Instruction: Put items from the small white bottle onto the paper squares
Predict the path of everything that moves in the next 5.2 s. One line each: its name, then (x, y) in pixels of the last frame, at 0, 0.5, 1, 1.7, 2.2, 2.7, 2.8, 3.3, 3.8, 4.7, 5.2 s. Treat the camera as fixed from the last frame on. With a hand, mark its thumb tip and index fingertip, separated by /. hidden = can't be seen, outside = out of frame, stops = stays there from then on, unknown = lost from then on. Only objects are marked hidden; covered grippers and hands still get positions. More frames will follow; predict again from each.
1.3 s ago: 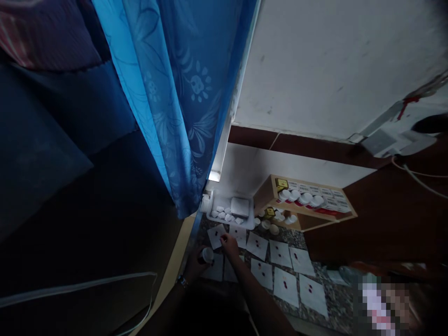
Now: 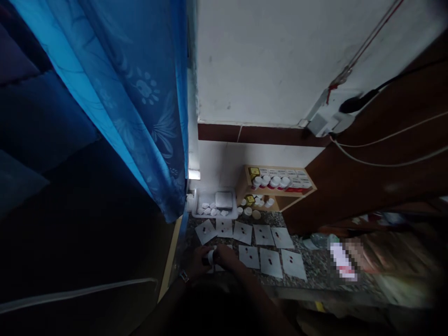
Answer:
small white-rimmed pill bottle: (210, 258) (216, 253) (209, 253) (214, 257) (218, 261) (223, 266) (223, 266) (222, 262) (217, 258) (224, 263) (224, 261)
left hand: (210, 268)/(212, 250) (217, 263)/(218, 246) (209, 264)/(209, 247) (217, 267)/(218, 249) (218, 270)/(220, 252) (225, 276)/(227, 256) (226, 276)/(228, 256) (222, 274)/(222, 254) (217, 270)/(217, 250) (227, 272)/(228, 253) (227, 271)/(230, 254)
right hand: (216, 260)/(215, 259) (224, 248)/(221, 250) (229, 223)/(227, 225) unknown

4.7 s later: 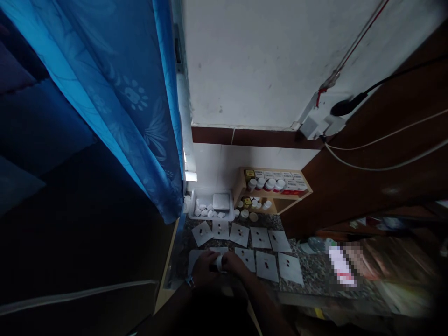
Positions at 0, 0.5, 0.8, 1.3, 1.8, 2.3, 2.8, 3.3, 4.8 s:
small white-rimmed pill bottle: (218, 264) (217, 263) (222, 264) (221, 263) (218, 257) (221, 260) (218, 266) (211, 263) (190, 259)
left hand: (219, 273)/(221, 255) (219, 273)/(223, 255) (226, 274)/(228, 256) (222, 272)/(223, 253) (219, 267)/(219, 249) (221, 271)/(221, 252) (220, 274)/(221, 256) (211, 273)/(215, 255) (188, 268)/(190, 251)

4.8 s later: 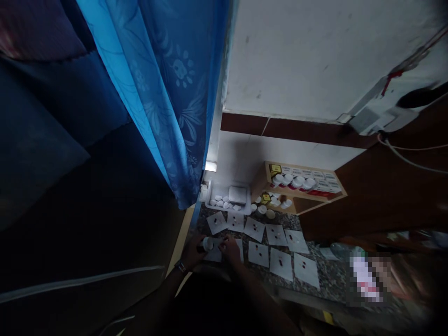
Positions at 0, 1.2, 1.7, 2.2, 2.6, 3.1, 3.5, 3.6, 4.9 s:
small white-rimmed pill bottle: (206, 245) (214, 249) (216, 250) (220, 252) (223, 253) (223, 252) (220, 251) (220, 252) (206, 246)
left hand: (204, 252)/(208, 238) (215, 258)/(218, 243) (219, 259)/(220, 243) (222, 263)/(224, 245) (223, 264)/(227, 245) (223, 261)/(226, 244) (221, 261)/(224, 243) (220, 261)/(225, 244) (208, 256)/(206, 240)
right hand: (221, 245)/(221, 246) (220, 252)/(220, 246) (223, 253)/(222, 249) (225, 253)/(226, 251) (230, 254)/(230, 255) (228, 255)/(223, 252) (226, 255)/(222, 251) (225, 256)/(222, 252) (235, 244)/(234, 246)

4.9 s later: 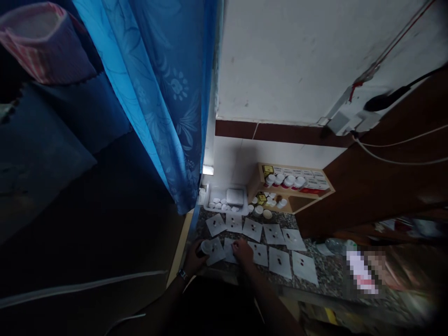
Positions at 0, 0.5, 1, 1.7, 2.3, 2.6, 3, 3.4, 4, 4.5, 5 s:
small white-rimmed pill bottle: (205, 247) (204, 245) (223, 254) (245, 263) (253, 269) (253, 266) (262, 275) (257, 258) (253, 255) (249, 252) (254, 261)
left hand: (207, 257)/(205, 241) (207, 254)/(205, 239) (224, 264)/(226, 246) (246, 273)/(249, 255) (257, 282)/(257, 262) (258, 280)/(258, 261) (263, 287)/(267, 269) (256, 267)/(260, 251) (254, 264)/(257, 247) (251, 262)/(253, 245) (254, 271)/(256, 254)
right hand: (234, 245)/(233, 246) (212, 267)/(212, 259) (226, 257)/(223, 254) (250, 269)/(243, 264) (258, 274)/(255, 272) (258, 269)/(255, 265) (269, 279)/(266, 274) unknown

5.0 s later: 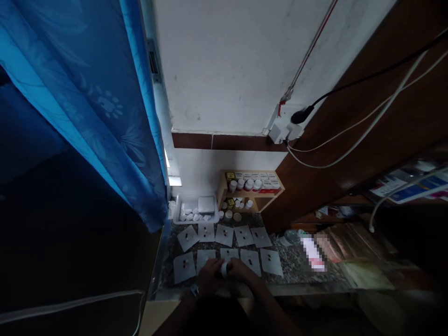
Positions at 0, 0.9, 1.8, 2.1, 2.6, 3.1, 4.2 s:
small white-rimmed pill bottle: (223, 270) (224, 266) (215, 263) (225, 270) (229, 272) (232, 271) (237, 275)
left hand: (224, 280)/(225, 261) (226, 276)/(225, 258) (216, 273)/(217, 255) (227, 281)/(228, 262) (231, 280)/(232, 261) (235, 281)/(234, 263) (240, 288)/(239, 265)
right hand: (230, 276)/(226, 279) (229, 270)/(226, 273) (228, 263)/(222, 259) (228, 273)/(225, 273) (231, 272)/(224, 263) (240, 269)/(237, 272) (239, 276)/(234, 275)

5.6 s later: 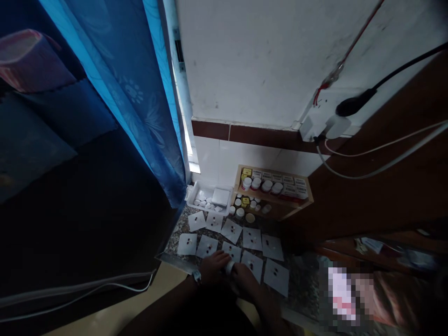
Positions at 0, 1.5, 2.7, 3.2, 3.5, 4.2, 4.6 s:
small white-rimmed pill bottle: (228, 268) (228, 267) (225, 260) (219, 258) (227, 259) (226, 262) (212, 253)
round cream bottle lid: (250, 217) (250, 217) (250, 217) (250, 217) (250, 217) (250, 217) (239, 241)
left hand: (227, 275)/(232, 259) (230, 279)/(232, 258) (223, 272)/(225, 253) (218, 268)/(218, 250) (226, 269)/(229, 252) (224, 272)/(226, 257) (213, 262)/(212, 247)
right hand: (232, 273)/(227, 274) (235, 274)/(230, 275) (279, 264)/(276, 264) (275, 272)/(273, 271) (273, 268)/(270, 265) (248, 220)/(251, 217) (237, 243)/(238, 233)

